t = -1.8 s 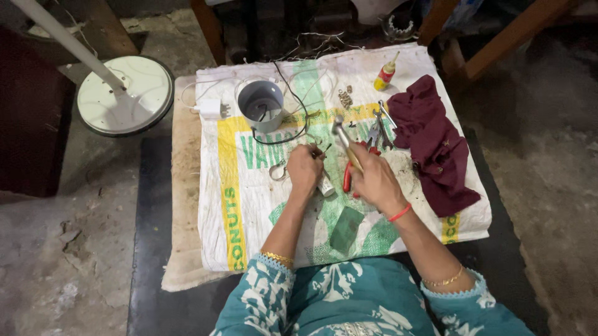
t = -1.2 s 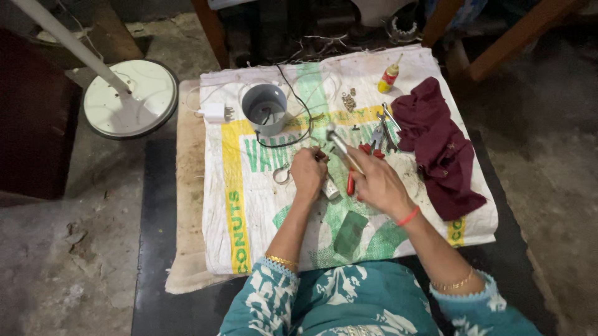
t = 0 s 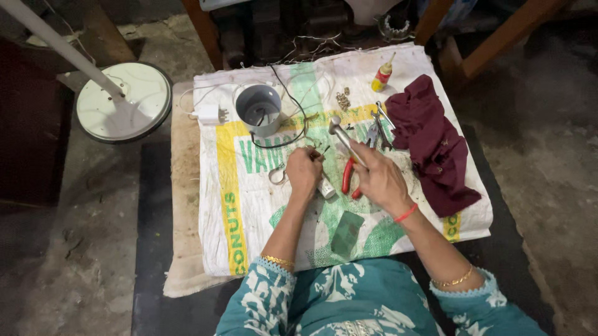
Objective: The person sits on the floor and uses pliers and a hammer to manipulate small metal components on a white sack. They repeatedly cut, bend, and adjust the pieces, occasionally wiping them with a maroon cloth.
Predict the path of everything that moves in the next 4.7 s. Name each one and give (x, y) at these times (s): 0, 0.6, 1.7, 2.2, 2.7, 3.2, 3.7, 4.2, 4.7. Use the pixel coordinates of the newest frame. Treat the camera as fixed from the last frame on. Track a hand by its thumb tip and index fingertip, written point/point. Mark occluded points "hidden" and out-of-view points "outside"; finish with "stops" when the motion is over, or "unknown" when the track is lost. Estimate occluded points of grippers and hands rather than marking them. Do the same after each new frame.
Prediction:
hammer with wooden handle: (357, 156) (356, 160) (354, 164) (373, 151) (400, 155) stops
left hand: (319, 156)/(318, 155) (320, 157)/(317, 156) (322, 158)/(318, 157) (322, 156)/(318, 154) (336, 156)/(338, 152) (335, 157)/(337, 155) (335, 158)/(339, 153) (337, 161)/(340, 157) (298, 149)/(302, 145)
right hand: (357, 170)/(348, 143) (356, 172)/(348, 148) (357, 169)/(349, 148) (372, 160)/(372, 139) (369, 153)/(374, 142) (342, 150)/(340, 148) (347, 144)/(345, 147) (341, 146)/(345, 152) (332, 151)/(333, 147)

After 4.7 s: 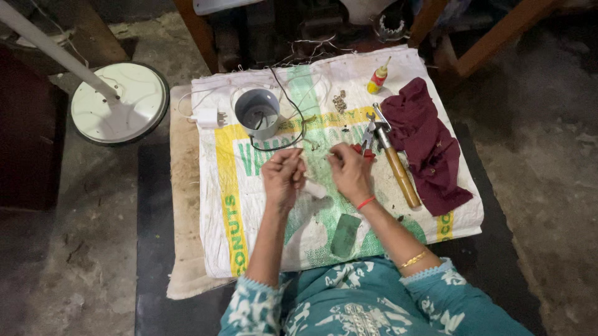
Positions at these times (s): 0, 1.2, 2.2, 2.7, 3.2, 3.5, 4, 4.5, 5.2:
white cylindrical capacitor with wires: (315, 189) (327, 192) stops
metal ring clamp: hidden (342, 135) (339, 145) (338, 143) (336, 145) (335, 143) (336, 145) (337, 148) (343, 150)
left hand: (296, 157)/(299, 153) (326, 151)/(328, 149) (330, 155)/(333, 150) (328, 158)/(329, 147) (328, 157)/(330, 151) stops
right hand: (328, 158)/(330, 154) (339, 145)/(339, 138) (336, 152)/(338, 152) (337, 152)/(334, 145) (333, 156)/(337, 151) (332, 155)/(339, 154) (334, 155)/(340, 154) (336, 159)/(341, 156) (334, 154)/(338, 147)

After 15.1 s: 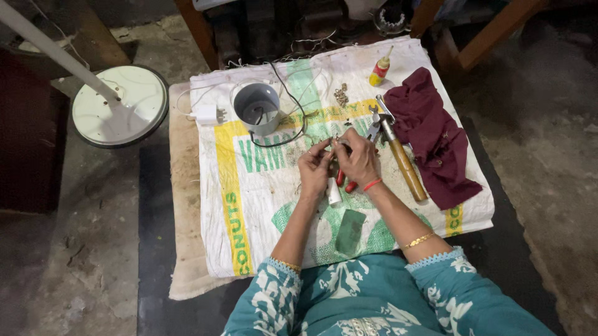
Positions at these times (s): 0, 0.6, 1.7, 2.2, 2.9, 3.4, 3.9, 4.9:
metal ring clamp: (340, 142) (337, 138) (337, 140) (346, 131) (357, 119) stops
right hand: (335, 141)/(345, 144) (332, 138)/(342, 139) (332, 141)/(342, 141) (335, 126)/(345, 132) (337, 140)/(337, 138) (340, 141)/(339, 137) (341, 134)/(339, 141) (332, 141)/(334, 144)

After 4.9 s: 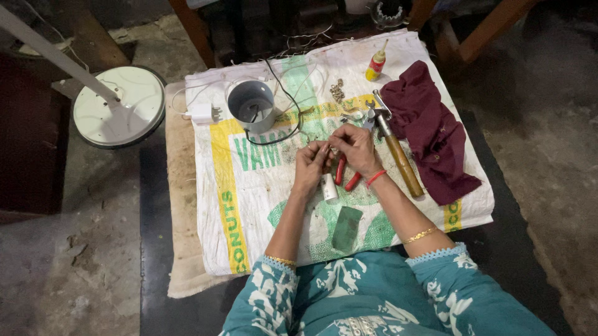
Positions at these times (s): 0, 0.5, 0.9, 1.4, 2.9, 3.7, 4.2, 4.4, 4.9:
right hand: (329, 139)/(331, 142) (323, 131)/(330, 135) (324, 129)/(330, 134) (334, 136)/(323, 135) (327, 144)/(327, 138) (331, 139)/(337, 141) (334, 142)/(334, 141) (334, 140)/(333, 138) (343, 129)/(334, 131)

